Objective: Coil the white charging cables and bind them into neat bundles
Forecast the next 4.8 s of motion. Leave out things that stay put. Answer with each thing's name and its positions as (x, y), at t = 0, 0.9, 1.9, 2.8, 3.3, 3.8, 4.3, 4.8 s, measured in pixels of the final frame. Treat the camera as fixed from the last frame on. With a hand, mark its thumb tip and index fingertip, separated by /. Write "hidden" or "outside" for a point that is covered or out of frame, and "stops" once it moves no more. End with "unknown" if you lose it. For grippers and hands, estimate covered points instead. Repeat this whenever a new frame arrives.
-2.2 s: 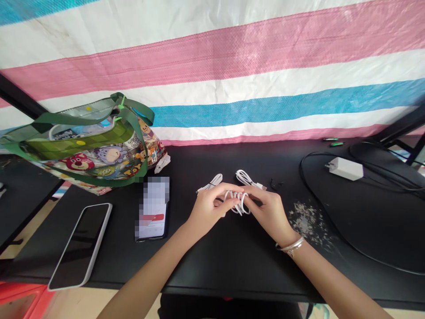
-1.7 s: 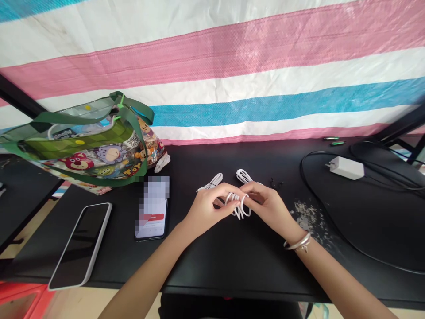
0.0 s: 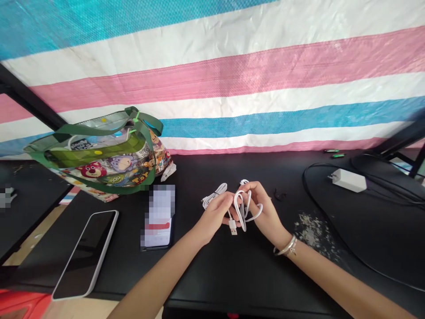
white charging cable: (243, 210) (251, 212) (253, 215) (257, 216) (253, 218) (252, 214) (244, 203) (248, 206)
left hand: (239, 193)/(241, 205) (242, 202)/(244, 207) (241, 202)/(245, 206) (258, 228)/(253, 207) (245, 221)/(253, 215) (252, 220)/(252, 222) (252, 207)/(252, 206) (256, 211)/(254, 209)
right hand: (241, 190)/(242, 193) (238, 199)/(244, 202) (239, 208)/(241, 208) (259, 198)/(237, 196) (254, 202)/(231, 201) (250, 196)/(239, 201) (245, 200)/(236, 196) (252, 196)/(239, 200)

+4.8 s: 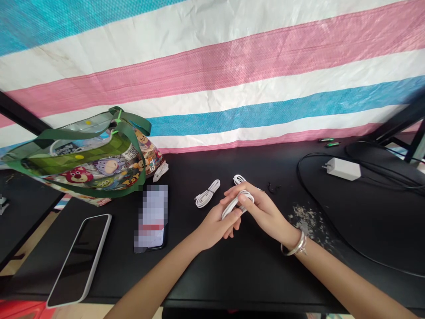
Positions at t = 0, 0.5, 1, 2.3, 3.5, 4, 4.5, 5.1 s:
white charging cable: (237, 203) (236, 202) (227, 191) (227, 198) (230, 205) (232, 206) (231, 204) (226, 198)
black twist tie: (273, 188) hidden hidden (241, 189) (235, 198) (237, 200) (238, 199) (231, 195)
left hand: (246, 208)/(245, 205) (228, 199)/(229, 201) (216, 191)/(214, 199) (221, 194)/(223, 199) (234, 204)/(232, 199) (235, 207)/(233, 202) (233, 203)/(234, 197) (224, 195)/(229, 190)
right hand: (239, 193)/(228, 198) (241, 189)/(238, 196) (259, 174)/(253, 176) (240, 188)/(242, 192) (235, 194)/(234, 199) (237, 193)/(241, 197) (236, 192)/(234, 201) (235, 200)/(225, 195)

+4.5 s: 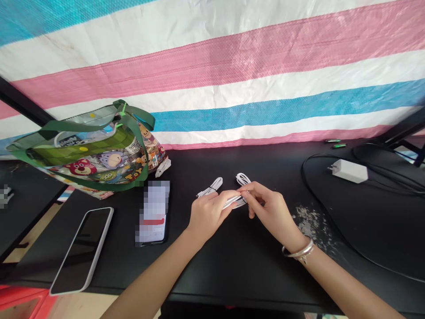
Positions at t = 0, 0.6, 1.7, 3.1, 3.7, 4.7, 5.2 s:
white charging cable: (234, 201) (229, 196) (224, 188) (236, 198) (238, 201) (231, 198) (231, 198)
black twist tie: (242, 197) (235, 192) (225, 192) (236, 199) (238, 201) (232, 198) (231, 198)
left hand: (236, 201)/(237, 194) (227, 192)/(232, 188) (212, 185)/(223, 182) (228, 190)/(237, 195) (230, 194)/(238, 197) (236, 195)/(223, 200) (235, 195)/(224, 201)
right hand: (240, 189)/(237, 199) (238, 197)/(228, 192) (229, 203)/(232, 207) (231, 199)/(235, 200) (232, 199)/(240, 203) (229, 201)/(228, 191) (228, 203)/(227, 194)

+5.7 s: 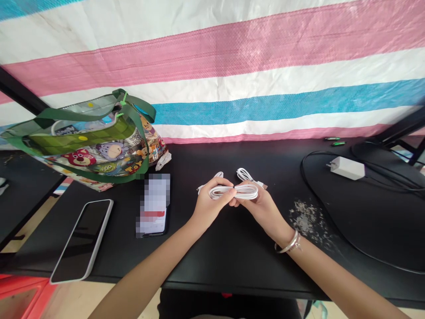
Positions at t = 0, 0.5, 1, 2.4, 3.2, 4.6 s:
left hand: (240, 188)/(231, 191) (235, 184)/(231, 190) (230, 185)/(233, 187) (230, 189)/(235, 189) (226, 194)/(229, 197) (236, 192)/(232, 200)
right hand: (233, 193)/(235, 197) (234, 193)/(235, 198) (239, 187)/(243, 193) (239, 189)/(243, 194) (236, 193)/(238, 197) (235, 194)/(239, 196)

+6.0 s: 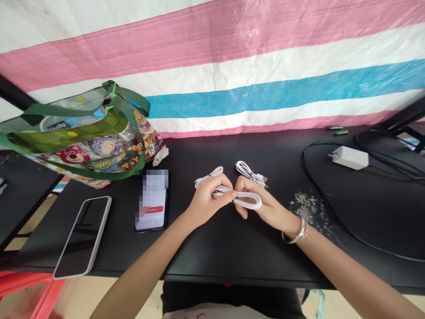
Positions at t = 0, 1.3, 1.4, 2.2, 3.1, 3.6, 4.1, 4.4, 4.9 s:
white charging cable: (238, 198) (237, 188) (236, 190) (227, 189) (234, 180) (237, 179) (237, 178) (227, 192) (225, 193)
black twist tie: (234, 197) (234, 187) (233, 188) (229, 192) (235, 177) (237, 178) (238, 180) (229, 189) (227, 193)
left hand: (241, 189)/(226, 198) (223, 174)/(228, 176) (224, 173)/(228, 175) (228, 183)/(236, 171) (240, 197)/(251, 210) (237, 198)/(248, 216) (237, 196)/(247, 214) (227, 178)/(221, 181) (228, 182)/(221, 184)
right hand: (237, 195)/(243, 203) (238, 189)/(244, 195) (237, 191)/(241, 196) (232, 191)/(235, 196) (235, 179)/(246, 185) (238, 181)/(244, 184) (239, 181)/(243, 186) (232, 189)/(237, 193) (232, 190)/(231, 195)

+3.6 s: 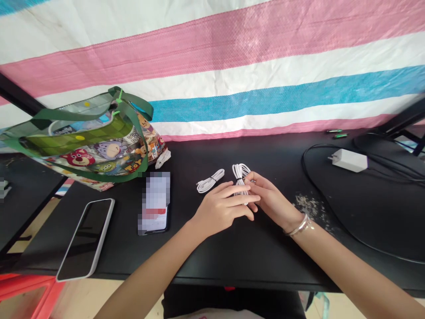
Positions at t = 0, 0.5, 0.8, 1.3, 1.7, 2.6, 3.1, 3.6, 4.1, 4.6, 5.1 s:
white charging cable: (239, 182) (240, 180) (230, 194) (228, 195) (231, 188) (233, 189) (232, 191) (231, 187) (236, 187) stops
black twist tie: (239, 180) (241, 182) (232, 191) (230, 195) (235, 191) hidden hidden hidden hidden hidden hidden
left hand: (240, 200)/(250, 218) (240, 198)/(250, 216) (230, 180)/(224, 183) (231, 184)/(223, 186) (234, 184)/(228, 191) (238, 190)/(232, 198) (242, 193)/(226, 201) (235, 185)/(230, 195) (234, 184)/(235, 193) stops
right hand: (241, 183)/(247, 186) (242, 183)/(245, 188) (235, 191)/(240, 195) (234, 192)/(234, 197) (236, 188)/(236, 191) (233, 186)/(236, 191) (235, 190)/(236, 194) (233, 188)/(236, 192) (234, 183)/(240, 189) (236, 182)/(243, 187) (238, 181)/(244, 186)

